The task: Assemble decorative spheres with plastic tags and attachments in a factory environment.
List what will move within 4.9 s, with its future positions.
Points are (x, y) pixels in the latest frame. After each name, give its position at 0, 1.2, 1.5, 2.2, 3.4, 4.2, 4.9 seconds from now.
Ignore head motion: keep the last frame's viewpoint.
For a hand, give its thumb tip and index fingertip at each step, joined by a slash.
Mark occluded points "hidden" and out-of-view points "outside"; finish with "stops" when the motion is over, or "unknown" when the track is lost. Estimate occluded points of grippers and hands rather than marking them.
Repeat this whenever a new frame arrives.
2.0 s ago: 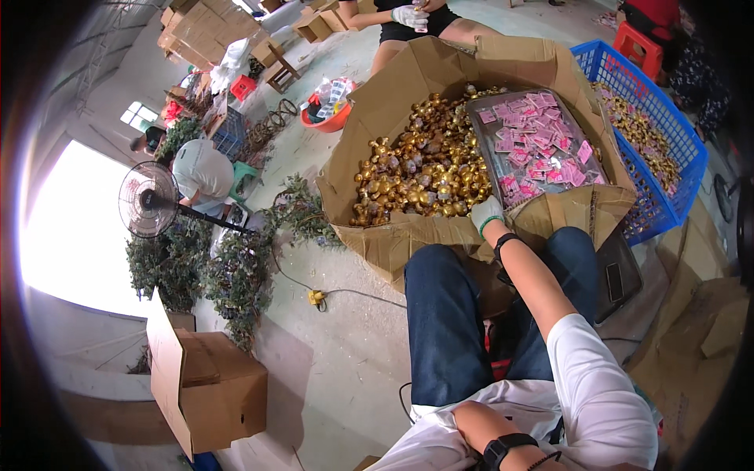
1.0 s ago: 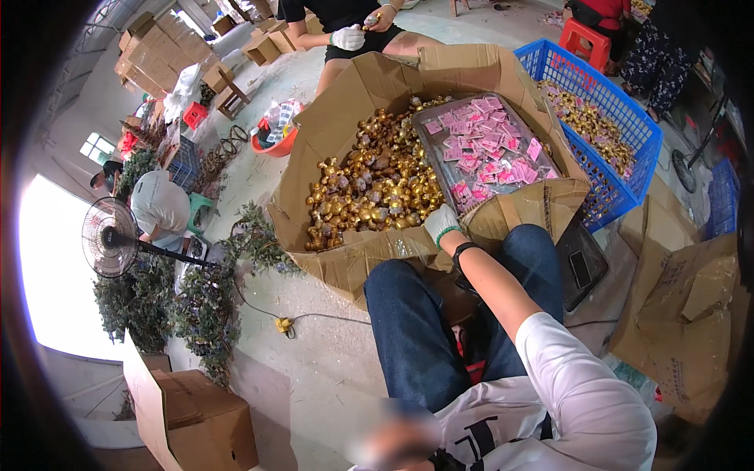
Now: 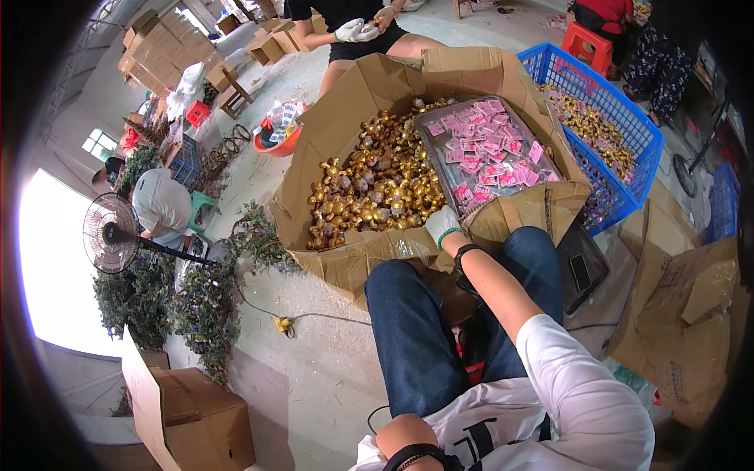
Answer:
gold bear-shaped ornament: hidden hidden hidden hidden hidden (426, 243) (449, 268)
right hand: (438, 228)/(442, 230) (436, 224)/(439, 226) (436, 224)/(440, 227) (436, 225)/(439, 227) (440, 210)/(439, 200) (456, 187)/(456, 180) (471, 202)/(469, 191)

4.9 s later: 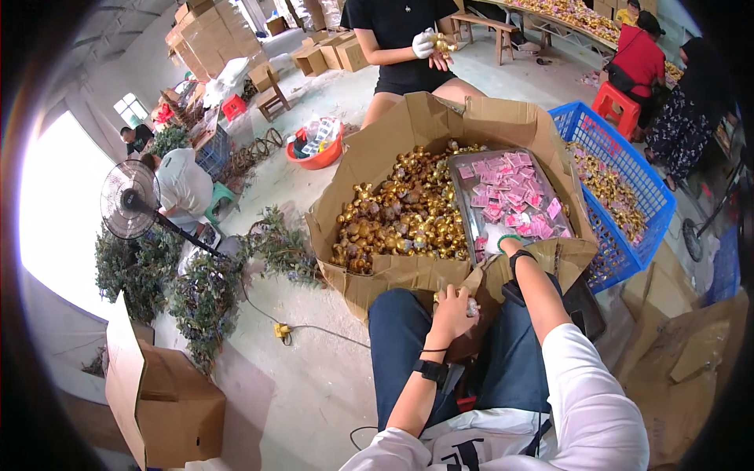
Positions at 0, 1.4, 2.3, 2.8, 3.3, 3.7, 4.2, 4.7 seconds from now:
gold bear-shaped ornament: (459, 305) (459, 294) (467, 297) (463, 333) hidden hidden hidden (468, 331)
pink tag with key ring: hidden (526, 220) (538, 323) hidden hidden hidden hidden hidden
left hand: (474, 312)/(465, 293) (479, 299)/(461, 284) (478, 307)/(473, 288) (475, 348)/(467, 324) (466, 390)/(463, 391) (467, 407)/(469, 406) (477, 378)/(473, 375) (475, 345)/(475, 331)
right hand: (488, 247)/(487, 236) (539, 218)/(537, 214) (540, 308)/(535, 320) (518, 305)/(519, 286) (528, 304)/(521, 296) (473, 360)/(467, 365) (481, 355)/(471, 358) (482, 311)/(475, 312)

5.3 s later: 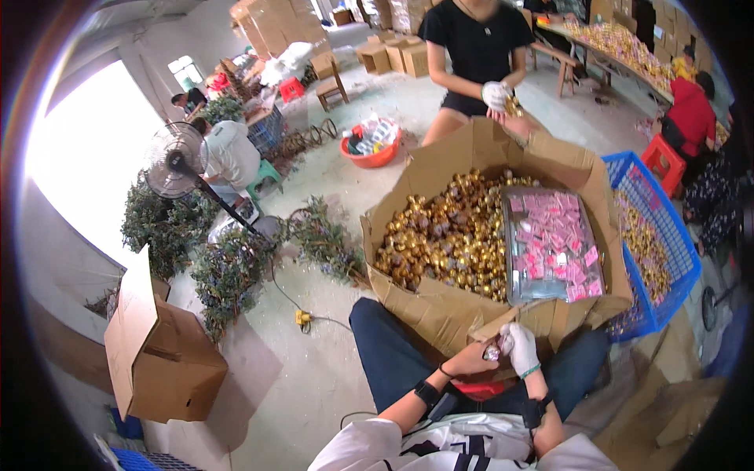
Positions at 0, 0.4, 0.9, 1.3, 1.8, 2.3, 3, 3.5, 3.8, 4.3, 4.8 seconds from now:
gold bear-shaped ornament: (490, 352) (489, 360) (470, 337) (484, 350) (479, 350) stops
pink tag with key ring: hidden hidden (493, 343) (503, 352) (495, 357) (495, 359) (492, 361) stops
left hand: (497, 364)/(497, 347) (496, 380)/(505, 363) (459, 340)/(473, 322) (491, 360)/(496, 337) (488, 357)/(481, 338) (487, 359)/(482, 339) stops
right hand: (515, 324)/(504, 332) (517, 333)/(509, 324) (502, 331)/(496, 335) (508, 331)/(503, 339) (496, 336)/(496, 342) (497, 335)/(493, 348) (491, 344)/(490, 347) stops

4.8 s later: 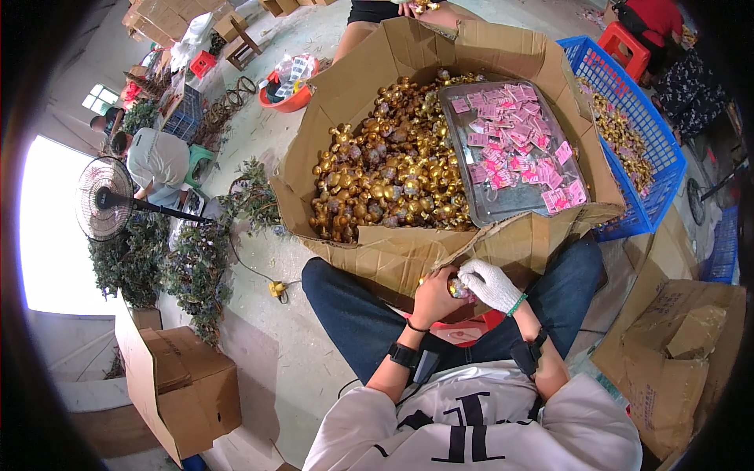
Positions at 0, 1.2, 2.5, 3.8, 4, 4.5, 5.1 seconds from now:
left hand: (468, 297)/(456, 269) (467, 297)/(456, 271) (469, 297)/(457, 271) (469, 296)/(459, 273) (468, 299)/(459, 276) (463, 300)/(456, 277) (450, 297)/(447, 275)
right hand: (466, 278)/(465, 273) (466, 280)/(465, 278) (466, 281)/(465, 277) (472, 286)/(471, 283) (471, 293)/(471, 291) (471, 292)/(471, 289) (468, 287)/(470, 284)

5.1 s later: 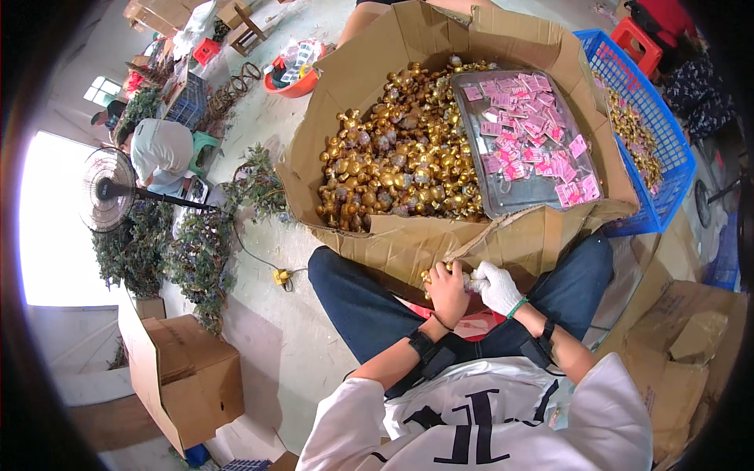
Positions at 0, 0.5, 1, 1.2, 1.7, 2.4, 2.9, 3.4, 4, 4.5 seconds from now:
gold bear-shaped ornament: (455, 279) (452, 279) (453, 277) (454, 277) (454, 279) (454, 278) (451, 278) (450, 278) (447, 277) (437, 276)
left hand: (458, 289)/(456, 268) (457, 287)/(456, 265) (456, 287)/(456, 266) (458, 287)/(456, 266) (457, 286)/(456, 266) (459, 289)/(457, 268) (458, 289)/(454, 268) (459, 285)/(454, 268) (455, 283)/(448, 266) (450, 282)/(443, 260)
right hand: (478, 280)/(480, 277) (476, 282)/(479, 281) (473, 278)/(477, 285) (477, 271)/(479, 286) (475, 275)/(479, 278) (473, 280)/(477, 276) (472, 283)/(476, 279) (474, 286)/(477, 281) (466, 283)/(469, 282) (453, 274)/(459, 287)

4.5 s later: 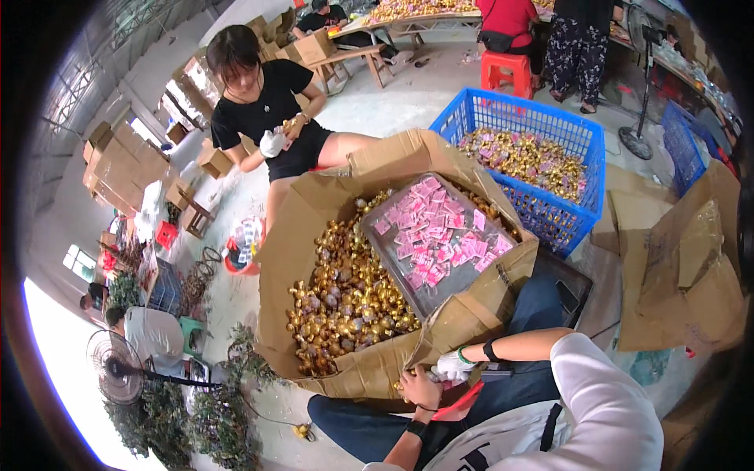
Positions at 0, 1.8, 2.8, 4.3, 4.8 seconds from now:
gold bear-shaped ornament: (421, 382) (455, 444) stops
left hand: (434, 381)/(419, 368) (466, 447)/(455, 437) (471, 452)/(462, 435) (465, 450)/(457, 436) (464, 449)/(456, 437)
right hand: (433, 374)/(442, 382) (482, 437)/(481, 433) stops

